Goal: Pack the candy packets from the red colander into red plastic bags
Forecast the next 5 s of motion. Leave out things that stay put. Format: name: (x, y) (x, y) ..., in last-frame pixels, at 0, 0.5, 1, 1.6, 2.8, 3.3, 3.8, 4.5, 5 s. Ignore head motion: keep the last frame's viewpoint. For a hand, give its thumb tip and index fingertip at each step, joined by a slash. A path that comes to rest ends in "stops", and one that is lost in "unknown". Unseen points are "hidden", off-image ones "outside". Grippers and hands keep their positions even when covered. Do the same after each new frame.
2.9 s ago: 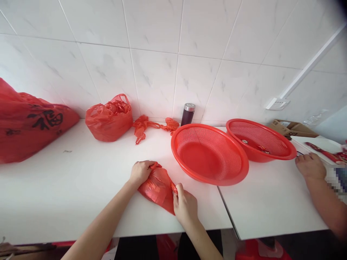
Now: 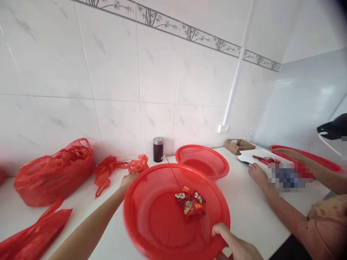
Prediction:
red plastic bag: (138, 165) (127, 206) outside outside outside outside outside outside outside
bunch of red candy packets: (189, 200) (189, 200) (189, 200) (189, 200) (189, 200) (189, 200) (189, 200) (189, 200) (191, 190)
left hand: (145, 181)/(143, 176) (121, 211)/(121, 219) (102, 240)/(102, 250) outside/(114, 237) outside outside outside/(60, 251) outside unknown

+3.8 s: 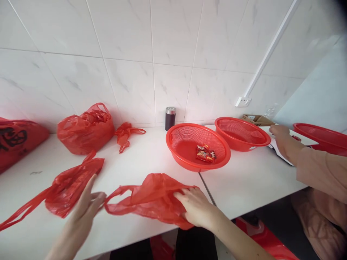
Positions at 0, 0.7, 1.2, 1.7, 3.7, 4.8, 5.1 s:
red plastic bag: (160, 200) (166, 209) (169, 198) (172, 190) (169, 197) (142, 207) (138, 206)
bunch of red candy packets: (204, 152) (204, 152) (202, 154) (196, 134) (166, 185) hidden hidden
small bunch of red candy packets: (205, 157) (205, 157) (205, 157) (205, 157) (180, 152) hidden hidden
left hand: (105, 195)/(104, 180) (131, 212)/(140, 194) unknown
right hand: (187, 213)/(174, 200) (192, 198)/(179, 187) (202, 166)/(196, 149) (193, 147)/(193, 131) (177, 160)/(177, 158) (213, 138)/(215, 138) (204, 139)/(208, 138)

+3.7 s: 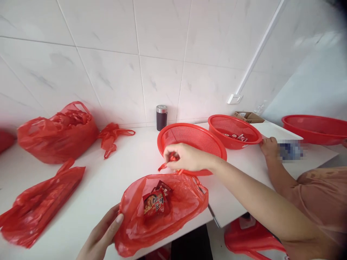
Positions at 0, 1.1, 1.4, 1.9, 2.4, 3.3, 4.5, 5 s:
red plastic bag: (160, 209) outside outside (130, 236) (120, 221) (141, 230) (148, 217) (148, 214)
left hand: (122, 212)/(128, 205) outside (21, 201)/(35, 148) (129, 166)/(126, 192) (119, 209)/(134, 208) (85, 229)/(101, 233) (128, 195)/(135, 192) (131, 209)/(142, 197)
right hand: (168, 167)/(168, 165) (210, 147)/(213, 146) (200, 151)/(204, 150) (142, 169)/(125, 161) (137, 182)/(126, 176) (172, 194)/(179, 198) (167, 202)/(171, 202) (160, 195)/(164, 193)

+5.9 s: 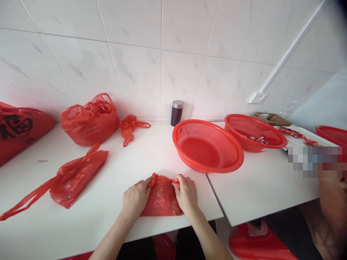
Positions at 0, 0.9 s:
left hand: (147, 185)/(153, 178) (109, 178)/(114, 173)
right hand: (176, 183)/(176, 184) (179, 183)/(184, 184)

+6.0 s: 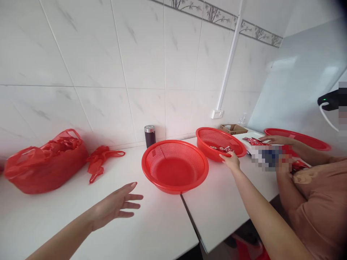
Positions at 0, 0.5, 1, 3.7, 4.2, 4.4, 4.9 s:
red plastic bag: (99, 161) (99, 161) (99, 161) outside (135, 254) (136, 248) (139, 237)
red plastic colander: hidden (200, 133) (139, 182) (156, 166) stops
bunch of red and white candy packets: (223, 149) (223, 149) (223, 149) (223, 149) (170, 167) (172, 170) (122, 186)
left hand: (133, 183)/(136, 183) (166, 172)/(165, 167) (101, 183)/(98, 179) outside/(100, 242) unknown

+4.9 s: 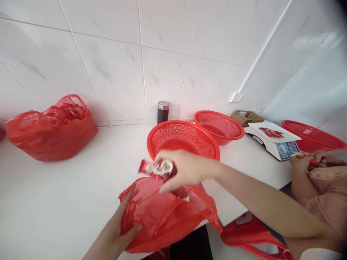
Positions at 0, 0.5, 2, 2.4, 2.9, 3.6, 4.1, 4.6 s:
red plastic bag: (165, 213) (159, 216) (151, 228) (144, 238) outside hidden hidden (149, 246)
bunch of red and white candy packets: (163, 171) (147, 221) (147, 221) (147, 221) hidden hidden hidden hidden
pair of dark red candy packets: (175, 159) (175, 159) (146, 209) (132, 230) hidden hidden hidden hidden
left hand: (137, 215)/(131, 188) (130, 219)/(125, 188) (114, 222)/(117, 220) (94, 242)/(95, 257) unknown
right hand: (162, 190)/(158, 169) (170, 193)/(156, 188) (150, 210)/(139, 199) (197, 201)/(187, 187) (210, 180)/(202, 180) unknown

